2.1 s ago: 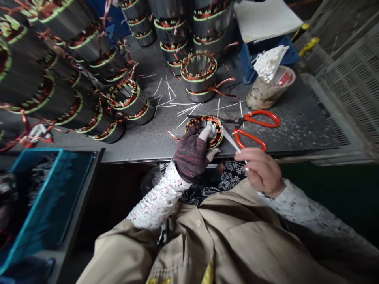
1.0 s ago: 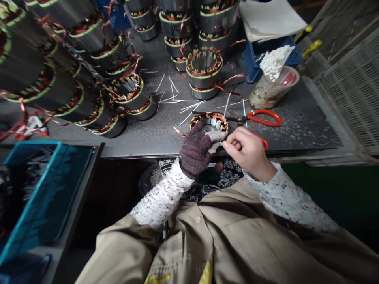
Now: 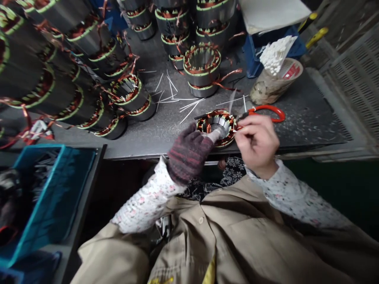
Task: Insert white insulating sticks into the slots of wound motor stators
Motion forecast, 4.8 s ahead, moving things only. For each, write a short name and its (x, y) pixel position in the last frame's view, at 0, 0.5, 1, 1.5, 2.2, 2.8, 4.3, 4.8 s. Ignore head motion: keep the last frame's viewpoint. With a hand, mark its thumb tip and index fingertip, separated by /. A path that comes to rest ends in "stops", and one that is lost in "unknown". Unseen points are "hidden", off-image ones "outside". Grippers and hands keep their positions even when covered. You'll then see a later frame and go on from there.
wound motor stator: (216, 129) (223, 126) (209, 127) (207, 127) (208, 127) (207, 127) (208, 130) (205, 133)
red-handled scissors: (258, 117) (258, 117) (258, 117) (258, 117) (258, 117) (258, 117) (256, 121) (244, 136)
thin white plastic strip: (219, 101) (214, 99) (209, 98) (209, 98) (213, 98) (212, 98) (214, 103) hidden
thin white plastic strip: (232, 104) (253, 115) (242, 97) (243, 96) (246, 98) (246, 100) (247, 110) (242, 118)
thin white plastic strip: hidden hidden (253, 127) (233, 151) (222, 141) (224, 142) (220, 123) (211, 111)
left hand: (213, 145)/(221, 132) (219, 146)/(226, 143) (222, 144)/(218, 139) (220, 143)/(218, 121) (219, 141)/(223, 136) (218, 141)/(223, 136) (221, 152)/(212, 138) (214, 157)/(205, 142)
right hand: (230, 131)/(229, 134) (280, 95)/(283, 95) (268, 129)/(262, 131) (251, 162)/(242, 168) (224, 140)/(227, 149) (227, 141)/(231, 149) (262, 127)/(255, 113) (233, 129)/(231, 119)

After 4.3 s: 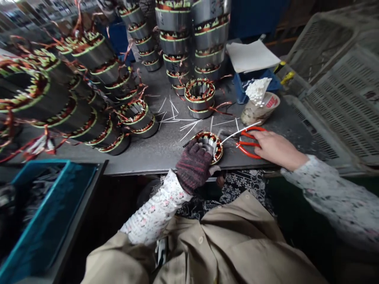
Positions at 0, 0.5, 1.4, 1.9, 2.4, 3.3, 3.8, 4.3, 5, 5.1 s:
wound motor stator: (207, 148) (204, 151) (204, 150) (168, 145) (125, 104) (129, 104) stops
wound motor stator: (200, 95) (200, 95) (200, 95) (200, 95) (200, 95) (202, 108) (206, 146) stops
red-handled scissors: (249, 140) (238, 154) (243, 160) (249, 147) (250, 145) stops
thin white plastic strip: (217, 142) (209, 132) hidden hidden hidden hidden hidden hidden hidden hidden
thin white plastic strip: hidden hidden hidden hidden hidden hidden (260, 102) (263, 131) (224, 163) (225, 163)
left hand: (219, 169)/(211, 155) (212, 174)/(204, 159) (214, 171)/(210, 143) (180, 137)/(182, 136) (139, 117)/(129, 107) (215, 119)/(211, 111) (201, 154)/(196, 138) (217, 159)/(213, 150) (218, 161)/(212, 138) (217, 161)/(210, 137)
right hand: (254, 146)/(248, 134) (229, 147)/(227, 138) (236, 159)/(229, 148) (246, 149)/(246, 134) (245, 148)/(245, 140) (242, 148)/(243, 141) (262, 104)/(262, 106) (254, 169)/(247, 170) (238, 168)/(232, 176) (237, 168)/(231, 175)

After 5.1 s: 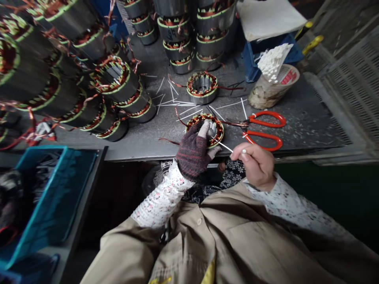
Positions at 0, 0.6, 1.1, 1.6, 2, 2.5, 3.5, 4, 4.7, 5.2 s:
thin white plastic strip: (227, 148) (218, 143) (218, 143) (228, 144) (232, 143) (246, 116) (223, 101) (225, 100) (227, 100) (228, 100)
thin white plastic strip: hidden hidden hidden hidden hidden hidden (245, 117) (232, 155) (219, 144) (228, 143)
left hand: (219, 147)/(211, 120) (214, 142)/(219, 138) (216, 143)/(221, 136) (216, 143)/(220, 136) (219, 145)/(213, 144) (205, 151)/(214, 140) (218, 150)/(214, 143) (218, 147)/(217, 123) (216, 144)/(221, 137) (218, 145)/(214, 140)
right hand: (241, 154)/(233, 161) (223, 143)/(223, 151) (220, 143)/(224, 152) (230, 144)/(235, 160) (247, 137)/(255, 153) (215, 149)/(217, 147) (270, 125)/(261, 128) (251, 175)/(247, 180) (220, 142)/(224, 150) (237, 149)/(234, 161)

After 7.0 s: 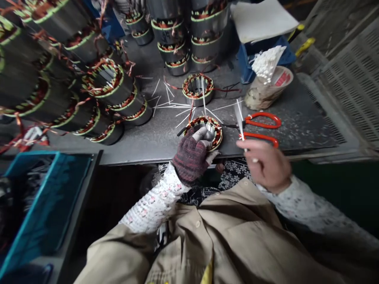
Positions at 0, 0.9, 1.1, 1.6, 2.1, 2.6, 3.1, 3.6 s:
thin white plastic strip: (240, 123) (221, 151) (221, 151) (219, 148) (217, 148) (218, 148) (222, 153) (229, 136)
left hand: (217, 151)/(210, 146) (212, 147)/(206, 127) (216, 147)/(209, 125) (213, 147)/(216, 142) (212, 148)/(217, 142) (214, 149)/(218, 142) (217, 150)/(210, 149) (218, 155)/(213, 142)
right hand: (246, 157)/(239, 160) (221, 147)/(220, 153) (227, 149)/(222, 156) (224, 147)/(222, 154) (222, 148)/(225, 156) (215, 148)/(223, 156) (240, 153)/(247, 170) (232, 136)/(238, 135)

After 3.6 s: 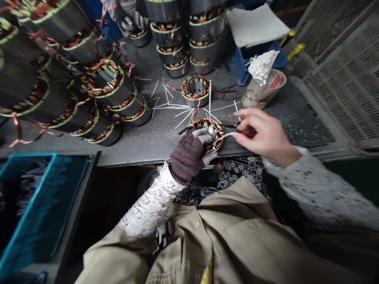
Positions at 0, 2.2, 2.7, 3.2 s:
wound motor stator: (205, 136) (77, 58) (82, 60) (82, 60)
left hand: (218, 154)/(213, 141) (107, 67)/(83, 68) (210, 99)/(203, 88) unknown
right hand: (231, 135)/(237, 135) (239, 132)/(239, 124) stops

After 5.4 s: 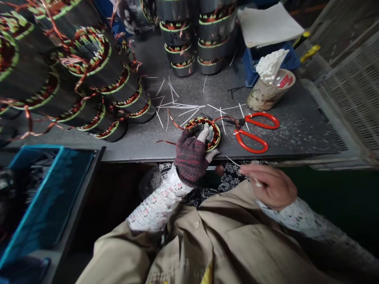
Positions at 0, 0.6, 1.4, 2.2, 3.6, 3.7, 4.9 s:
thin white plastic strip: hidden (218, 149) (214, 147) (217, 128) (232, 109) stops
thin white plastic strip: hidden hidden hidden hidden (236, 146) (230, 155) (226, 156)
left hand: (218, 150)/(210, 127) (215, 148)/(209, 126) (212, 148)/(216, 141) (220, 153)/(214, 130) (217, 154)/(216, 139) (217, 153)/(216, 133) (216, 149)/(219, 143)

